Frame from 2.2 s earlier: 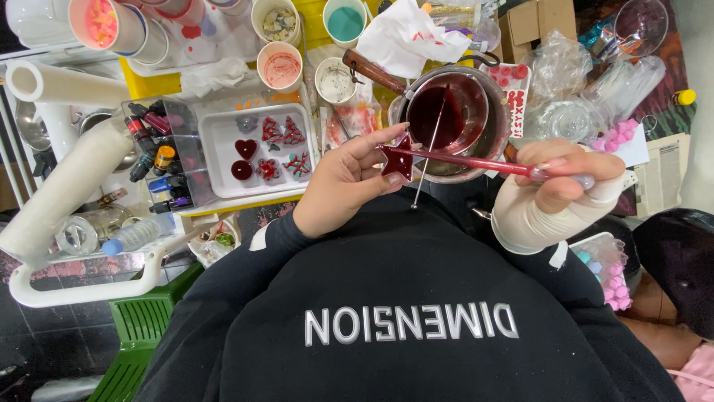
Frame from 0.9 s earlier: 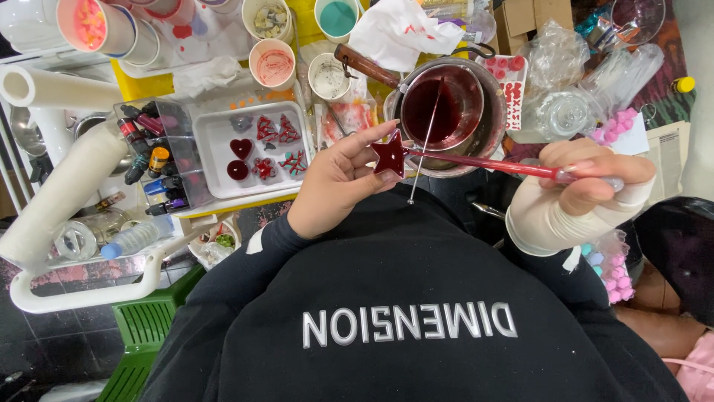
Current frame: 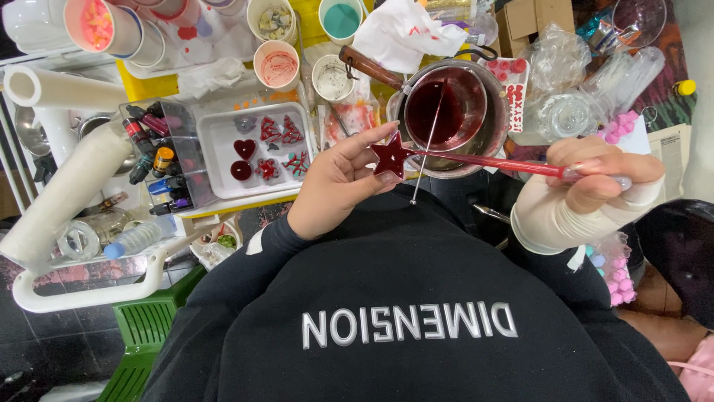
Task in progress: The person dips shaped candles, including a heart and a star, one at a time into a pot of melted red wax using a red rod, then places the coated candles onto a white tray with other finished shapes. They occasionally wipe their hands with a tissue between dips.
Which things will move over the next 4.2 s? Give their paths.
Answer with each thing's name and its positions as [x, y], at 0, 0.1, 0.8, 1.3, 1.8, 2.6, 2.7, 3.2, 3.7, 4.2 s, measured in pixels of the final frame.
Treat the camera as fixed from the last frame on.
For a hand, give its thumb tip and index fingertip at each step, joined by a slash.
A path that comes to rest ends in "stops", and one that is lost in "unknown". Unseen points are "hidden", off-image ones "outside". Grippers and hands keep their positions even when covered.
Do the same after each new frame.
red-stained plastic pipette: [518, 166] [518, 167] [514, 170] [513, 170] [526, 169] [501, 155] [503, 150] stops
right hand: [599, 195]/[596, 165] [605, 197]/[601, 167] [594, 197]/[593, 169] [591, 197]/[588, 169] [612, 196]/[605, 171] [567, 179]/[569, 154] [573, 178]/[573, 153] [572, 178]/[571, 151] [579, 175]/[579, 153] [581, 174]/[582, 154]

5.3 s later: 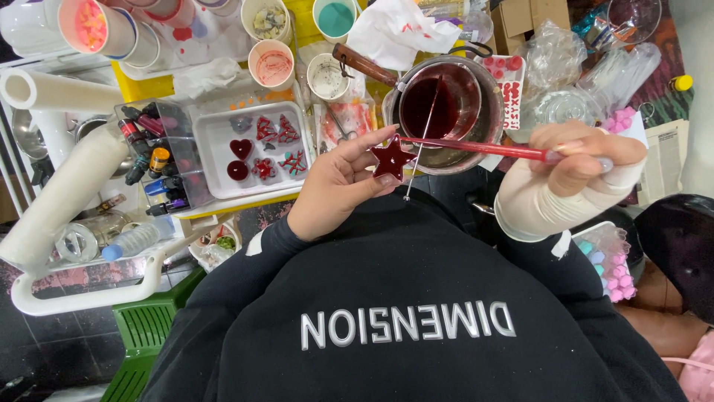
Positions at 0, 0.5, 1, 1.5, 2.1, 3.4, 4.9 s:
star-shaped mold with red wax: [392, 159] [390, 157] [383, 149] [380, 147] [368, 147] [304, 143] [243, 182]
red-stained plastic pipette: [504, 151] [534, 150] [502, 129] [493, 132] [493, 122] [484, 113] [497, 98]
left hand: [386, 181]/[394, 129] [384, 179]/[395, 127] [377, 171]/[384, 119] [375, 170]/[383, 118] [365, 171]/[367, 115] [300, 168]/[300, 106] [250, 200]/[253, 143]
right hand: [580, 179]/[578, 151] [630, 187]/[617, 160] [543, 134]/[549, 130] [527, 129]/[534, 128] [532, 120]/[536, 120] [495, 129]/[529, 103] [255, 211]/[207, 156]

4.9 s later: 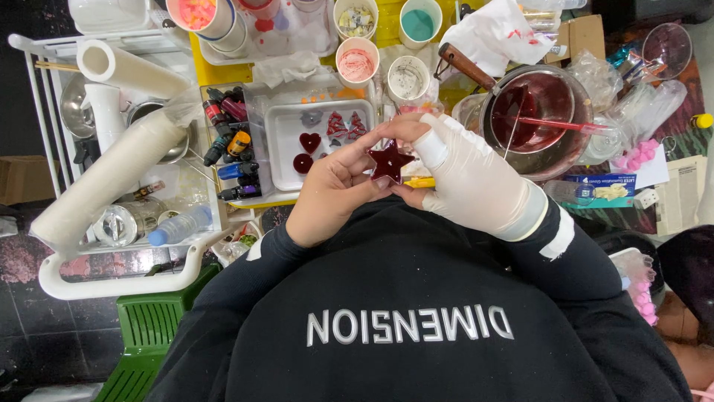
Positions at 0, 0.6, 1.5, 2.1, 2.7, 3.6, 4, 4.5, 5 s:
star-shaped mold with red wax: [389, 162] [368, 163] [305, 137] [280, 135] [260, 117] [263, 126] [262, 127] [276, 128] [276, 128]
left hand: [385, 181]/[390, 128] [354, 188]/[355, 130] [283, 208]/[284, 169] [265, 211]/[269, 176] [255, 213]/[260, 182] [259, 209]/[261, 177] [256, 206]/[260, 175] [248, 188]/[253, 167] [307, 159]/[306, 141]
right hand: [399, 191]/[384, 130] [371, 190]/[348, 140] [283, 164]/[271, 119] [255, 156]/[244, 125] [239, 134]/[230, 107] [245, 142]/[237, 116] [246, 147]/[235, 117] [274, 127]/[275, 116] [432, 164]/[445, 142]

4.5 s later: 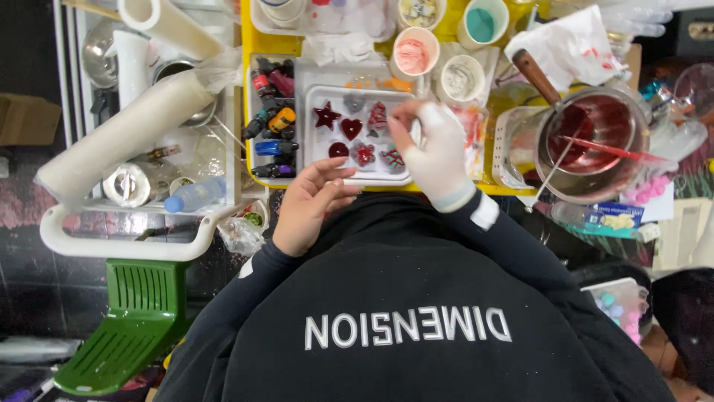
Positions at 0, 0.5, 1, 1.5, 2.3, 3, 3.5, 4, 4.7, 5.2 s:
small gray heart-shaped mold: [355, 103] [355, 103] [360, 101] [357, 97] [469, 189] [473, 201] [445, 170] [445, 175] stops
left hand: [339, 183]/[344, 161] [407, 163]/[408, 144] [407, 113]/[404, 102] [408, 110]/[405, 102] [589, 231]/[589, 193] [580, 222]/[594, 198] [561, 195]/[564, 170] [565, 200]/[576, 165] [560, 204]/[568, 168] [557, 205]/[565, 170]
right hand: [392, 127]/[397, 115] [582, 198]/[606, 179] [682, 183]/[659, 179] [665, 180]/[646, 176] [597, 232]/[620, 185] [628, 219]/[667, 184] [692, 178]/outside [681, 170]/[695, 157] [708, 166]/outside [702, 150]/[711, 159]

